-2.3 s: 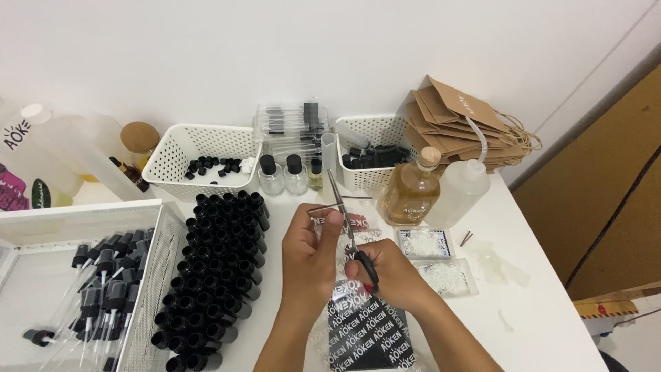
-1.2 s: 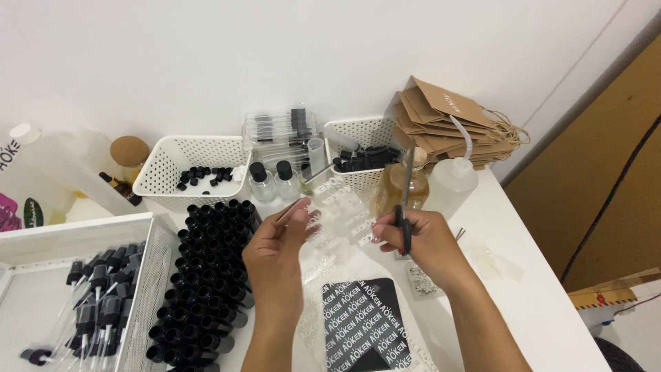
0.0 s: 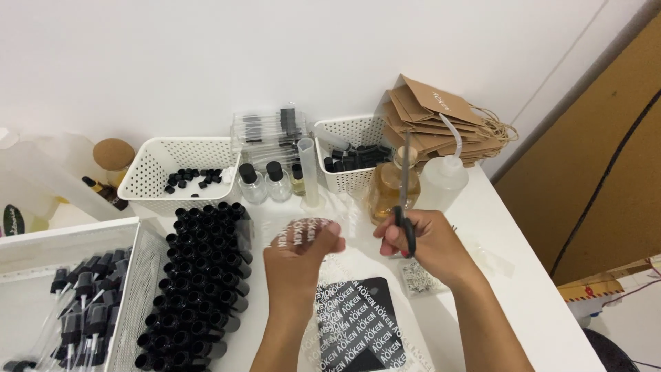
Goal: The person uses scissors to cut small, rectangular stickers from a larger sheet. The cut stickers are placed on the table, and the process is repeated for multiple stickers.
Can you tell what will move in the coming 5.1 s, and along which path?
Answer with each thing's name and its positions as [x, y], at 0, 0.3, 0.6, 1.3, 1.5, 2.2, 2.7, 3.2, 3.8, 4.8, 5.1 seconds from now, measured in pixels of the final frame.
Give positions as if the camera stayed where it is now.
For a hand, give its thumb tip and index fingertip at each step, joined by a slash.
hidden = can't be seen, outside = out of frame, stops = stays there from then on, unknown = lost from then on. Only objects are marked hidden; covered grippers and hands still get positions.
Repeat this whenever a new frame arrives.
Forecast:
black-handled scissors: [402, 214] [350, 246] [338, 257] [345, 251] [347, 249] [341, 247] [348, 248] [347, 248] [352, 256] [349, 249] [346, 245]
narrow clear AOKEN sticker strip: [308, 231] [265, 239] [267, 243] [285, 246] [288, 245] [284, 247] [293, 252] [292, 254] [299, 269] [300, 260] [295, 253]
left hand: [335, 225]/[332, 225] [305, 218]/[301, 223] [311, 222]/[307, 229] [325, 223]/[325, 236] [327, 224]/[325, 234] [322, 224]/[321, 231] [333, 230]/[332, 238] [333, 230]/[328, 245] [334, 234]/[336, 253] [328, 228]/[333, 237] [326, 223]/[333, 229]
right hand: [384, 228]/[378, 236] [341, 269]/[337, 271] [337, 284]/[328, 283] [333, 273]/[335, 276] [326, 271]/[337, 276] [329, 273]/[343, 283] [351, 278]/[350, 283] [347, 282]/[348, 284] [366, 295]/[344, 288] [346, 276]/[347, 285] [348, 267]/[345, 284]

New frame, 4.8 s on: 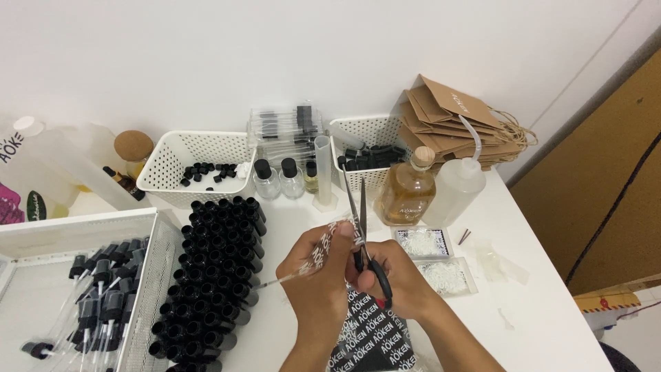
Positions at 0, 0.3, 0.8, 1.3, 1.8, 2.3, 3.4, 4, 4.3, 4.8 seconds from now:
black-handled scissors: [365, 248] [362, 244] [361, 243] [361, 244] [360, 243] [362, 244] [363, 242] [444, 214] [459, 218] [455, 243]
narrow clear AOKEN sticker strip: [315, 256] [310, 249] [311, 247] [307, 243] [304, 239] [307, 239] [310, 232] [322, 237] [315, 232] [316, 227]
small cut AOKEN sticker: hidden hidden hidden hidden hidden hidden hidden [406, 234] [450, 231] [448, 259]
left hand: [345, 226]/[348, 235] [343, 221]/[349, 227] [341, 220]/[346, 226] [338, 219]/[344, 226] [336, 219]/[338, 223] [342, 222]/[342, 224] [339, 217]/[342, 226] [356, 226]/[356, 226] [342, 225]/[345, 223] [339, 221]/[341, 225]
right hand: [362, 275]/[361, 284] [364, 265]/[359, 283] [364, 266]/[357, 285] [366, 266]/[364, 284] [364, 263]/[365, 285] [368, 264]/[363, 283] [360, 256]/[360, 283] [410, 228]/[415, 228] [448, 234]/[449, 236] [448, 263]/[452, 265]

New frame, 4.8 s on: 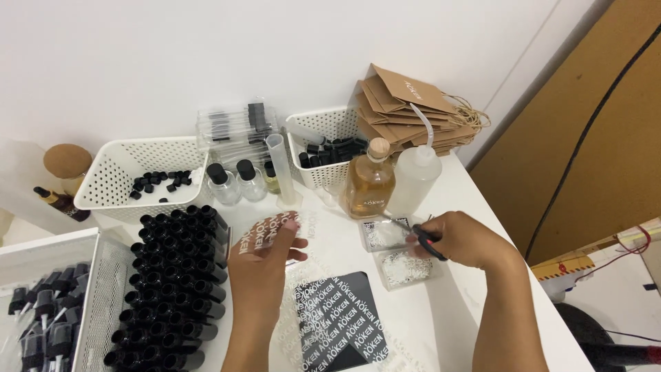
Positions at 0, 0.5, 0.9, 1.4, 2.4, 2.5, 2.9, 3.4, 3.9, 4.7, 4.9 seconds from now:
black-handled scissors: [415, 231] [382, 208] [362, 214] [304, 253] [310, 250] [311, 248] [314, 248] [321, 250] [321, 248] stops
narrow clear AOKEN sticker strip: [270, 232] [302, 230] [277, 239] [243, 244] [250, 246] [251, 246] [259, 249] [270, 252] [270, 253] [280, 256] [275, 257]
left hand: [293, 224]/[297, 228] [316, 229]/[316, 225] [307, 226]/[310, 227] [273, 221]/[275, 228] [281, 225]/[287, 239] [286, 226]/[287, 244] [292, 229]/[299, 248] [305, 231]/[305, 258] [305, 231]/[305, 262] [310, 233]/[315, 261] [308, 232]/[312, 267]
right hand: [410, 253]/[415, 254] [350, 226]/[350, 225] [335, 233]/[337, 240] [295, 288]/[308, 287] [296, 281]/[314, 289] [292, 282]/[313, 285] [304, 280]/[321, 285] [324, 282]/[326, 282] [326, 280]/[329, 282] [324, 275]/[327, 285] [323, 275]/[329, 286]

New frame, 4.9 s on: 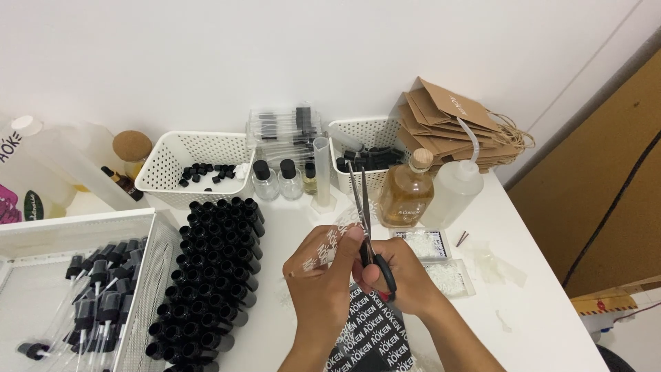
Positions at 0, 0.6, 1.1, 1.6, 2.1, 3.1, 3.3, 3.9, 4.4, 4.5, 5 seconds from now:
black-handled scissors: [368, 242] [373, 246] [369, 247] [368, 247] [425, 221] [427, 222] [425, 222] [381, 240] [355, 252] stops
narrow clear AOKEN sticker strip: [325, 249] [319, 244] [319, 237] [318, 236] [342, 244] [345, 234] [352, 238] [301, 235] stops
small cut AOKEN sticker: hidden hidden hidden [364, 226] [383, 243] hidden hidden hidden hidden hidden hidden
left hand: [358, 228]/[359, 262] [350, 229]/[361, 239] [351, 229]/[364, 229] [350, 231]/[361, 225] [374, 245]/[373, 250] [372, 236]/[332, 231] [376, 239]/[372, 233] [335, 221]/[334, 224] [335, 222]/[338, 233] [337, 223]/[340, 229] [332, 221]/[335, 244]
right hand: [370, 270]/[368, 284] [382, 272]/[381, 285] [380, 275]/[382, 288] [369, 272]/[384, 288] [390, 231]/[389, 237] [398, 239]/[393, 231] [393, 235]/[395, 239] [382, 261]/[364, 266] [351, 286]/[357, 288] [350, 284]/[358, 287] [342, 276]/[355, 288]

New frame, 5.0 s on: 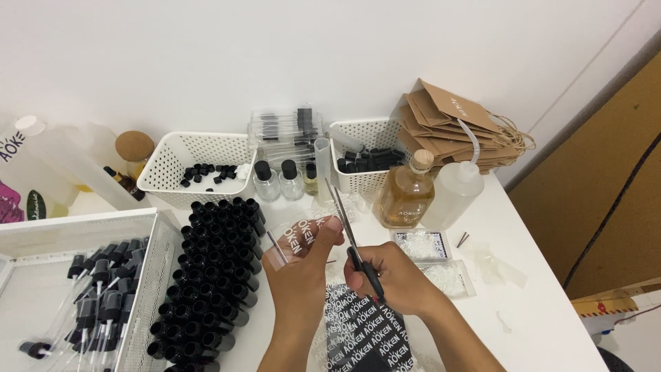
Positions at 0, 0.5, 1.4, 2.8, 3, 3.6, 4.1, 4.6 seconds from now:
black-handled scissors: [354, 248] [364, 249] [370, 248] [369, 243] [369, 245] [370, 248] [370, 248] [421, 221]
narrow clear AOKEN sticker strip: [304, 235] [319, 238] [326, 242] [324, 246] [321, 245] stops
left hand: [334, 220]/[337, 243] [348, 226]/[353, 241] [359, 232]/[360, 253] [358, 232]/[357, 256] [352, 231]/[343, 260] [350, 238]/[369, 232] [353, 232]/[356, 238] [354, 229]/[359, 235]
right hand: [343, 275]/[356, 287] [365, 276]/[363, 282] [375, 277]/[369, 282] [370, 272]/[372, 285] [376, 274]/[374, 285] [372, 274]/[379, 290] [378, 280]/[384, 289] [398, 241]/[377, 230]

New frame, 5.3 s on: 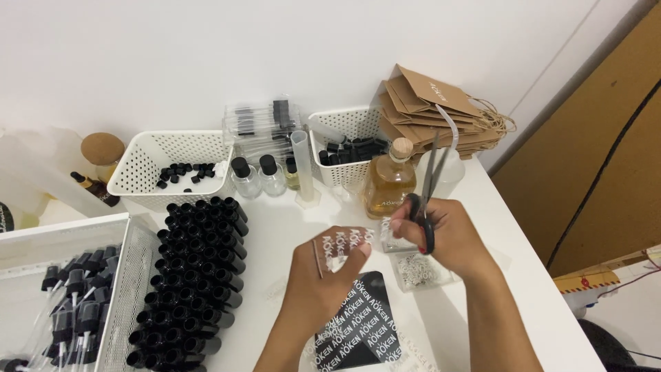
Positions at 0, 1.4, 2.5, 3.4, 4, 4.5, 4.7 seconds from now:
black-handled scissors: [421, 210] [335, 246] [338, 243] [348, 242] [346, 238] [346, 240] [351, 242]
narrow clear AOKEN sticker strip: [343, 245] [287, 230] [286, 230] [307, 235] [306, 238] [303, 237] [313, 241]
left hand: [365, 244]/[370, 247] [311, 217]/[316, 228] [307, 217]/[317, 226] [331, 225]/[336, 247] [329, 223]/[335, 248] [325, 224]/[330, 248] [339, 228]/[340, 247]
right hand: [394, 223]/[396, 225] [335, 280]/[337, 282] [337, 275]/[343, 283] [352, 273]/[351, 274] [345, 264]/[357, 275] [349, 267]/[355, 278] [357, 269]/[355, 271]

